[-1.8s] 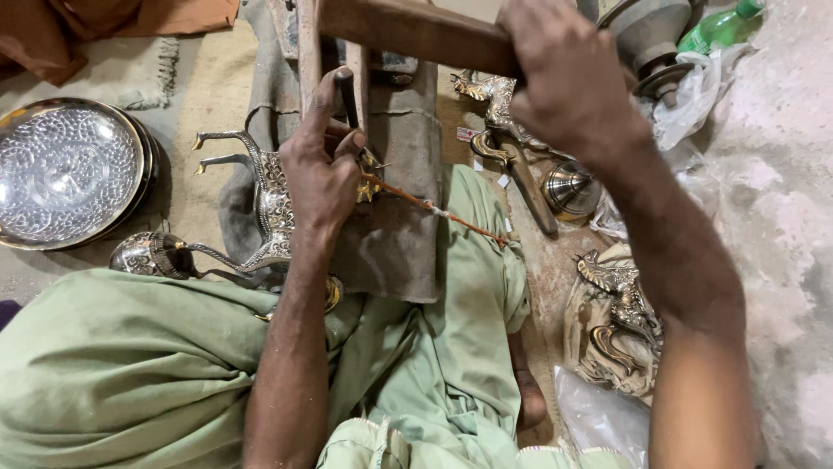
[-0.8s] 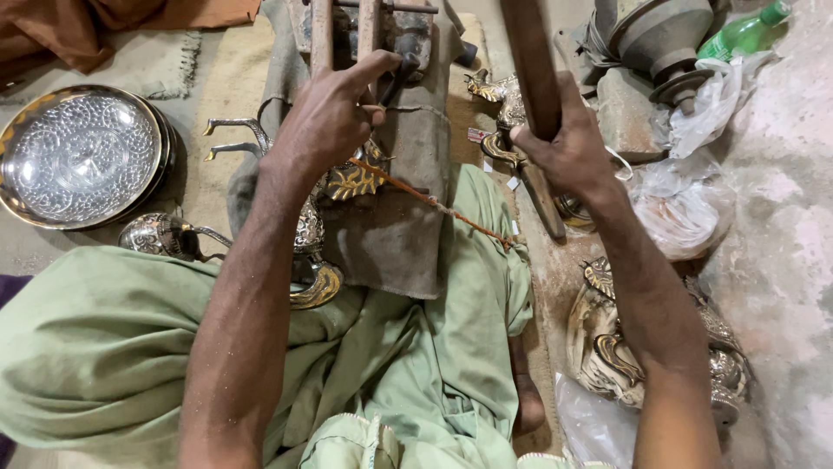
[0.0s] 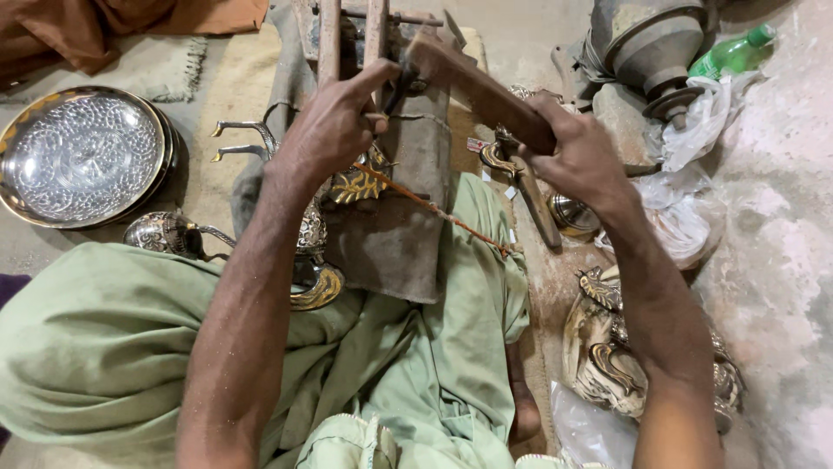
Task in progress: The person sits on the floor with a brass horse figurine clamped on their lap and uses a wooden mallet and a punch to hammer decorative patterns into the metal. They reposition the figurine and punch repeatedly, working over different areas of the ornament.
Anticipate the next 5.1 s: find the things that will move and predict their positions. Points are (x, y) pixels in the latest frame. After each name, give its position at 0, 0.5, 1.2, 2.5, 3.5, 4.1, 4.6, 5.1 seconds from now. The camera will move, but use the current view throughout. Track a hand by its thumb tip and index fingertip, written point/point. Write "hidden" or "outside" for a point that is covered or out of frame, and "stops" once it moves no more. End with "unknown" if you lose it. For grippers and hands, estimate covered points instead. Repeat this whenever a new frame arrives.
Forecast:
wooden mallet stick: (484, 95) (486, 87) (490, 85) (517, 181) hidden hidden hidden (518, 206)
dark metal punch: (396, 94) (391, 93) (393, 96) (223, 82) (333, 210) (199, 96) (191, 186) (242, 172)
engraved brass horse figurine with ball: (310, 221) (310, 221) (310, 221) (310, 221) (265, 200) (336, 238) (310, 207) (342, 212)
orange cord: (432, 210) (432, 210) (432, 210) (432, 210) (380, 156) (350, 111) (367, 208) (372, 191)
left hand: (377, 120)/(394, 73) (378, 123)/(389, 74) (381, 128)/(393, 80) (285, 128)/(255, 96) (307, 238)/(303, 222) (242, 136)/(212, 142) (222, 169)/(233, 187) (261, 210)/(219, 190)
right hand: (518, 148)/(521, 113) (522, 131)/(527, 104) (535, 129)/(532, 98) (512, 225)/(526, 193) (379, 173)/(391, 160) (400, 82)/(392, 101) (393, 214)/(399, 214) (514, 231)/(517, 220)

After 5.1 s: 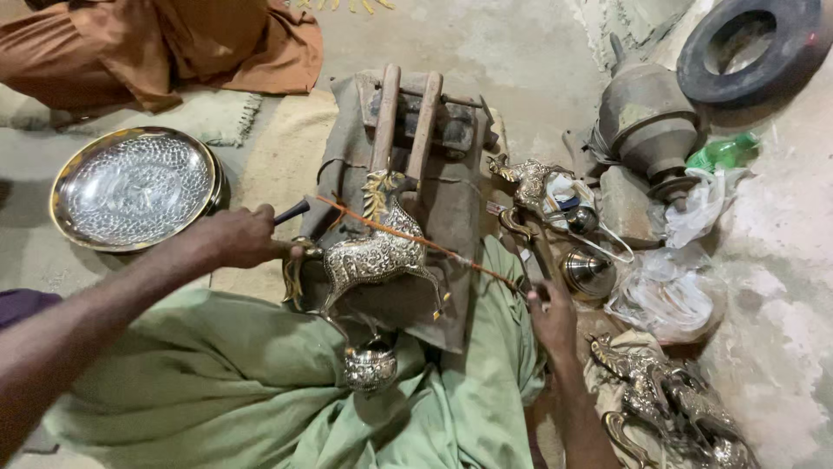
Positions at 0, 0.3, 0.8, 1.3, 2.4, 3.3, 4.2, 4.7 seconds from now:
wooden mallet stick: (534, 267) (531, 294) (556, 279) (556, 209) (568, 191) (550, 180) (565, 126) (608, 108)
dark metal punch: (286, 214) (391, 130) (456, 157) (465, 165) (461, 170) (455, 140) (451, 143) (450, 147)
left hand: (299, 250)/(262, 228) (370, 154)/(371, 153) (436, 180)/(458, 157) (440, 184)/(476, 157) (432, 180)/(469, 162) (439, 170)/(463, 123) (432, 174)/(449, 133) (427, 169)/(449, 140)
right hand: (529, 291)/(532, 280) (532, 333)/(551, 317) (536, 336)/(544, 333) (545, 262)/(572, 233) (538, 245)/(563, 225) (543, 228)/(569, 184) (574, 176)/(594, 151) (567, 181)/(588, 158)

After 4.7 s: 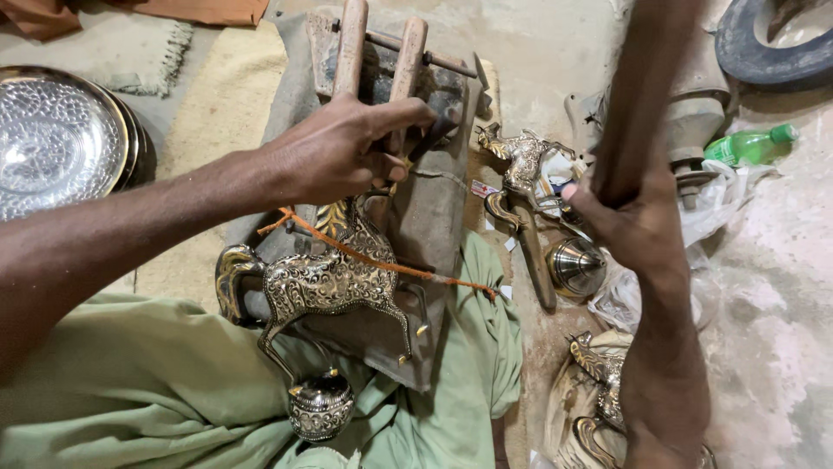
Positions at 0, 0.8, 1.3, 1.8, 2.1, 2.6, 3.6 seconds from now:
wooden mallet stick: (640, 98) (661, 119) (683, 126) (529, 186) (549, 200) (589, 215) (607, 225)
dark metal punch: (429, 138) (434, 148) (437, 154) (437, 163) (449, 143) (456, 173) (451, 170)
left hand: (397, 166)/(428, 129) (395, 166)/(432, 133) (394, 167)/(439, 143) (392, 174)/(449, 144) (412, 174)/(449, 149) (421, 185)/(475, 161) (413, 183)/(473, 159)
right hand: (574, 189)/(603, 160) (572, 189)/(591, 190) (558, 203)/(571, 202) (533, 238)/(555, 222) (525, 252)/(555, 232) (539, 256)/(577, 226) (536, 257)/(566, 238)

